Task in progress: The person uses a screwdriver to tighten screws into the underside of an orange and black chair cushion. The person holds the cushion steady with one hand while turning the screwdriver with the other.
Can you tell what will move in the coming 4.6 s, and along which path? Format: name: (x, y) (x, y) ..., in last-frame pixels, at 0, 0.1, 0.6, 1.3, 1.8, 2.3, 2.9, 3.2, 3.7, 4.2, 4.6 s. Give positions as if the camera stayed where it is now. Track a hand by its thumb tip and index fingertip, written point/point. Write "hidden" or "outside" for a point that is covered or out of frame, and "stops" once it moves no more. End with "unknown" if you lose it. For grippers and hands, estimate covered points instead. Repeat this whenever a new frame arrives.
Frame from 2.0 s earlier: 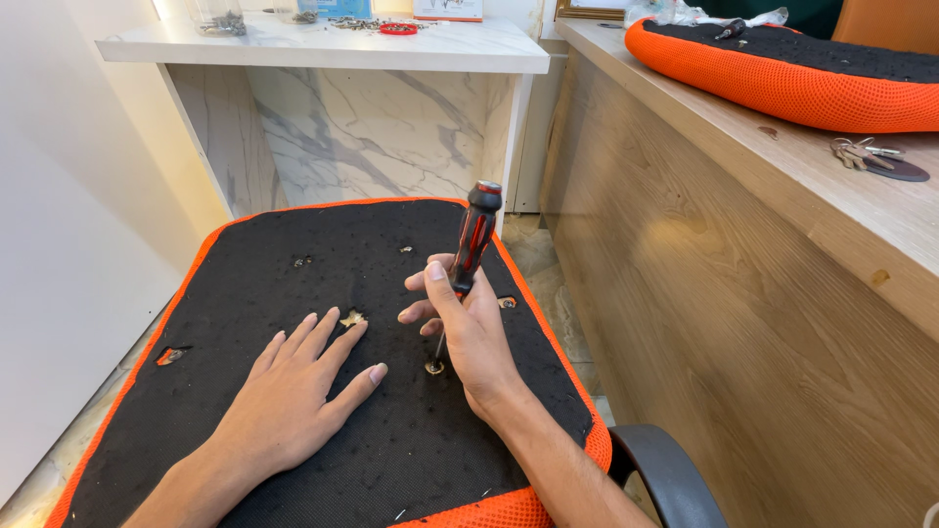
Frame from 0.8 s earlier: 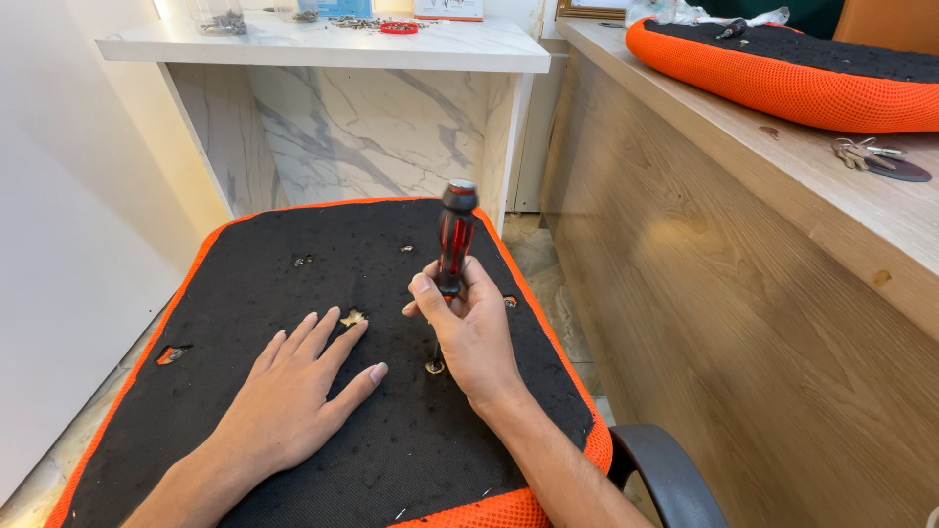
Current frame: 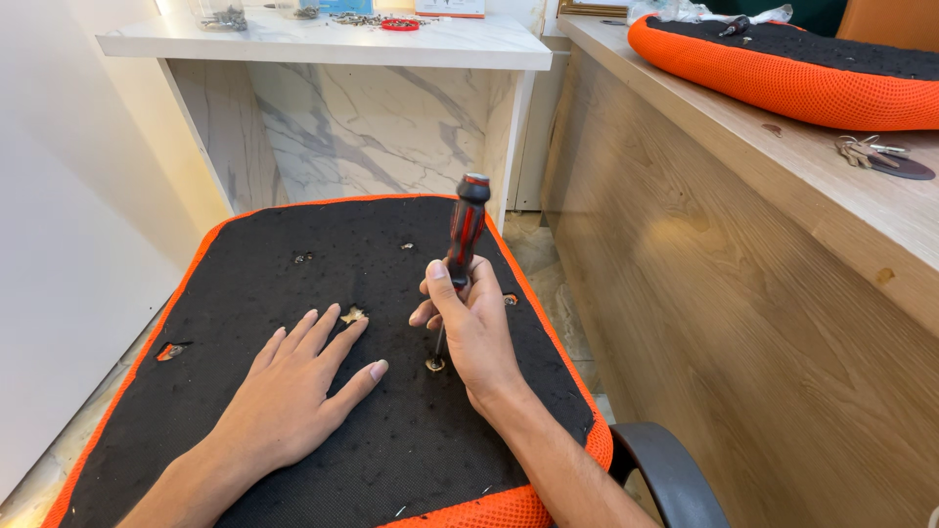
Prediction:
right hand: (437, 262)/(434, 271) (442, 260)/(435, 270) (436, 265)/(426, 267) (456, 255)/(425, 257) (454, 260)/(425, 258) (465, 259)/(436, 256) (446, 260)/(431, 259) (456, 261)/(435, 253) stops

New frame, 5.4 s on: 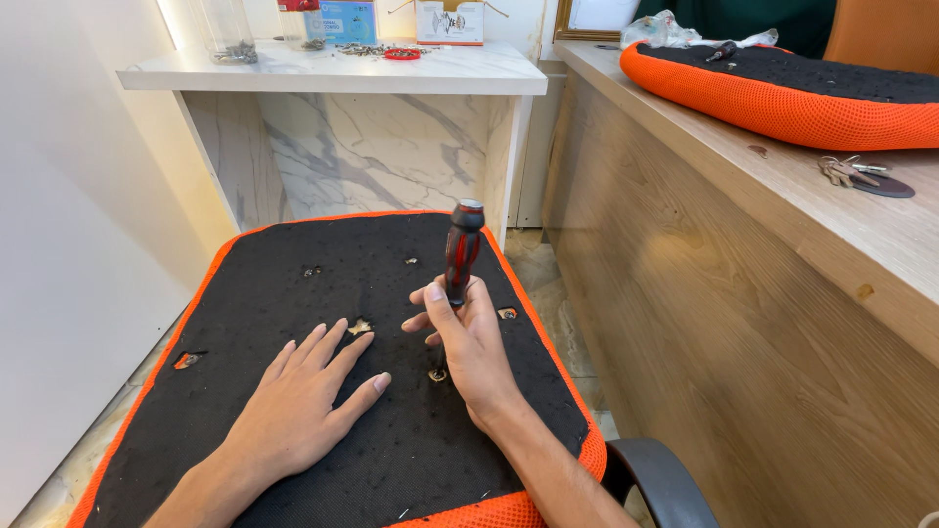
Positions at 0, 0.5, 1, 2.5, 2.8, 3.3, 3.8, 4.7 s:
red and black screwdriver: (456, 285) (475, 286) (471, 281) (477, 283) (444, 279) (452, 280) (459, 277) (467, 280)
left hand: (379, 386)/(364, 333) (309, 409)/(291, 339) (308, 417)/(292, 341) (312, 392)/(294, 342) stops
right hand: (438, 287)/(431, 281) (447, 280)/(442, 280) (449, 279)/(440, 277) (459, 278)/(442, 278) (435, 279)/(435, 275) (441, 281)/(432, 285) stops

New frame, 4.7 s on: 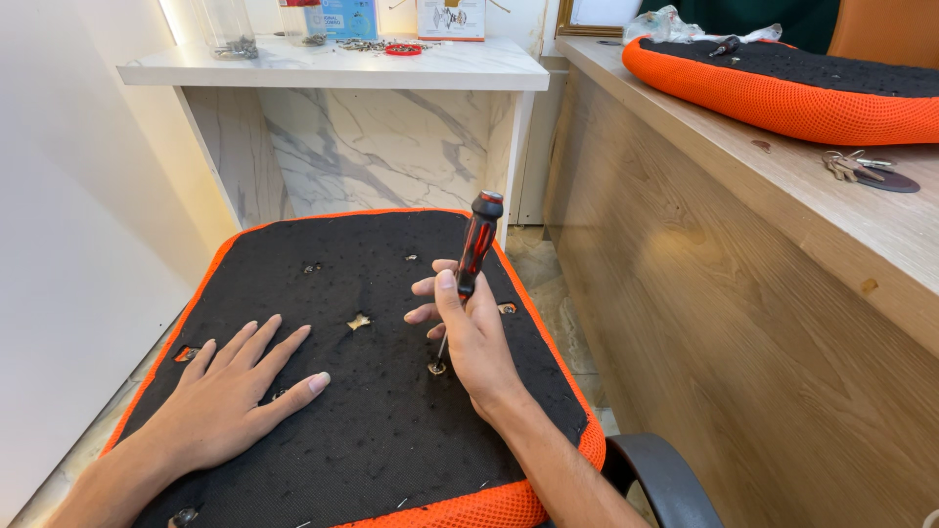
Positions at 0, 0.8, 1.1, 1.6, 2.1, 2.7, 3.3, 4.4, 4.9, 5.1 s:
red and black screwdriver: (468, 274) (477, 280) (459, 274) (457, 274) (468, 277) (459, 267) (447, 277) (475, 267) (460, 266) (460, 274)
left hand: (313, 386)/(298, 333) (321, 404)/(299, 334) stops
right hand: (448, 279)/(436, 271) (451, 275)/(445, 274) (446, 268)/(441, 271) (446, 269)/(443, 270) (447, 276)/(442, 273) (460, 271)/(434, 272) (433, 277)/(435, 272) (471, 269)/(450, 265) (463, 267)/(439, 266) (445, 274)/(443, 270)

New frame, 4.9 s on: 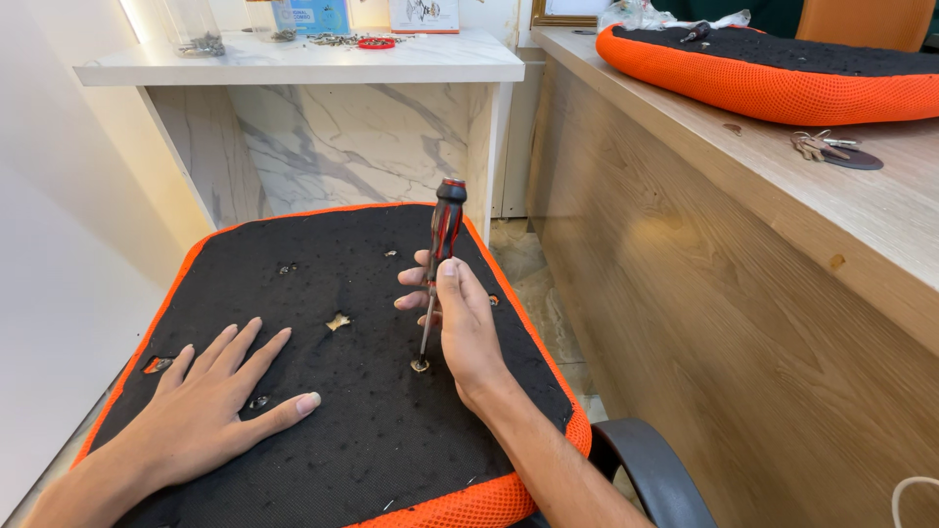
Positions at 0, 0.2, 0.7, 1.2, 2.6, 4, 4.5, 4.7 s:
red and black screwdriver: (439, 261) (439, 269) (457, 271) (447, 261) (428, 263) (450, 264) (433, 262) (447, 273)
right hand: (441, 262)/(417, 262) (423, 270)/(422, 266) (435, 268)/(427, 263) (443, 265)/(422, 263) (419, 269)/(410, 270) (451, 262)/(428, 260) (431, 267)/(410, 267) (419, 272)/(421, 275)

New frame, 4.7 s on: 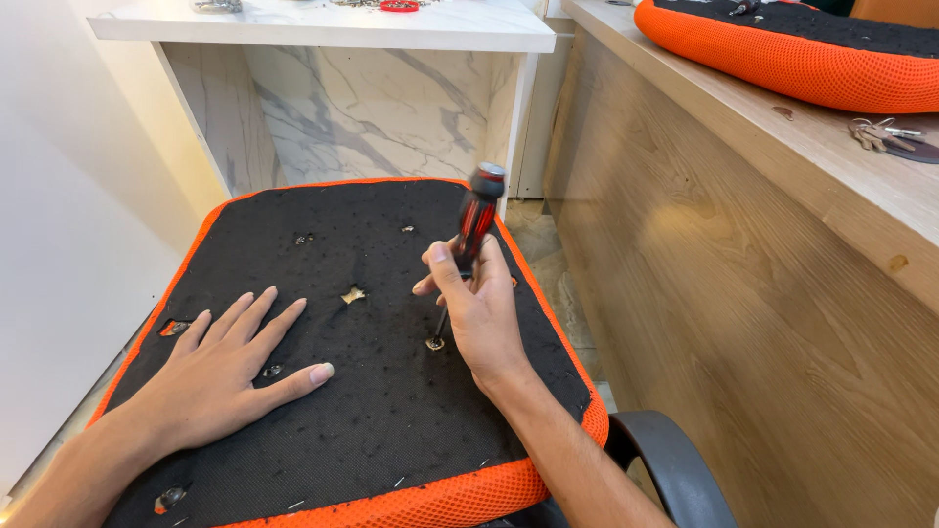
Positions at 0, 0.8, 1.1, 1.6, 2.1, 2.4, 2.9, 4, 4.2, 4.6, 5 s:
red and black screwdriver: (467, 251) (450, 246) (461, 239) (455, 238) (445, 245) (464, 239) (453, 237) (477, 252) (443, 241) (458, 239) (463, 237)
right hand: (438, 248)/(439, 251) (438, 243)/(435, 243) (463, 241)/(440, 237) (460, 237)/(431, 237) (432, 245)/(430, 243) (467, 238)/(442, 234) (452, 243)/(434, 235) (457, 241)/(444, 238) (437, 248)/(429, 239) (450, 242)/(436, 239) (465, 238)/(441, 232)

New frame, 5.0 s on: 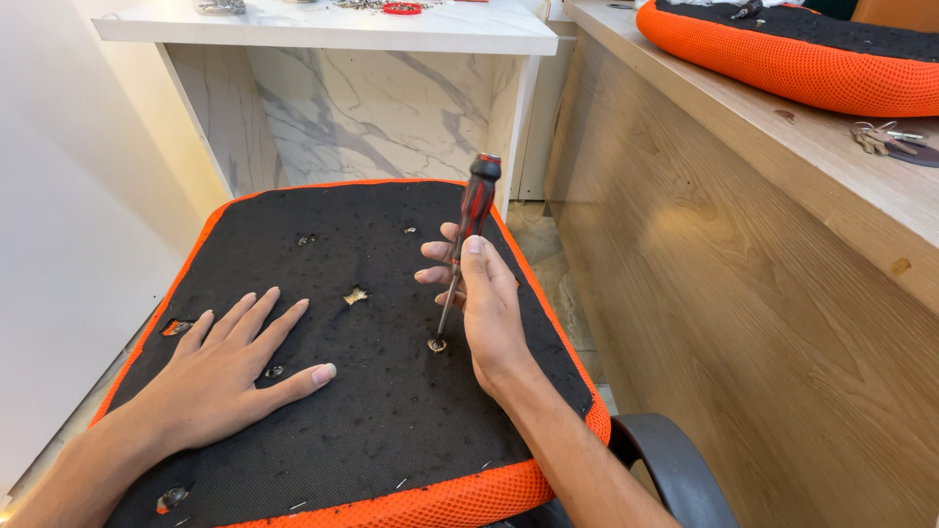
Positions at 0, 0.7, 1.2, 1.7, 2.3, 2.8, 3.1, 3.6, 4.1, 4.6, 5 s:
red and black screwdriver: (467, 239) (470, 250) (483, 257) (469, 245) (457, 241) (458, 238) (466, 238) (452, 238) (466, 241) (465, 249) (469, 250)
right hand: (468, 241)/(444, 234) (448, 248)/(441, 245) (453, 249)/(447, 241) (459, 247)/(435, 250) (445, 249)/(435, 243) (449, 245)/(442, 243) (465, 243)/(443, 240) (447, 248)/(434, 244) (454, 241)/(445, 243) (445, 245)/(440, 245) (455, 242)/(442, 247)

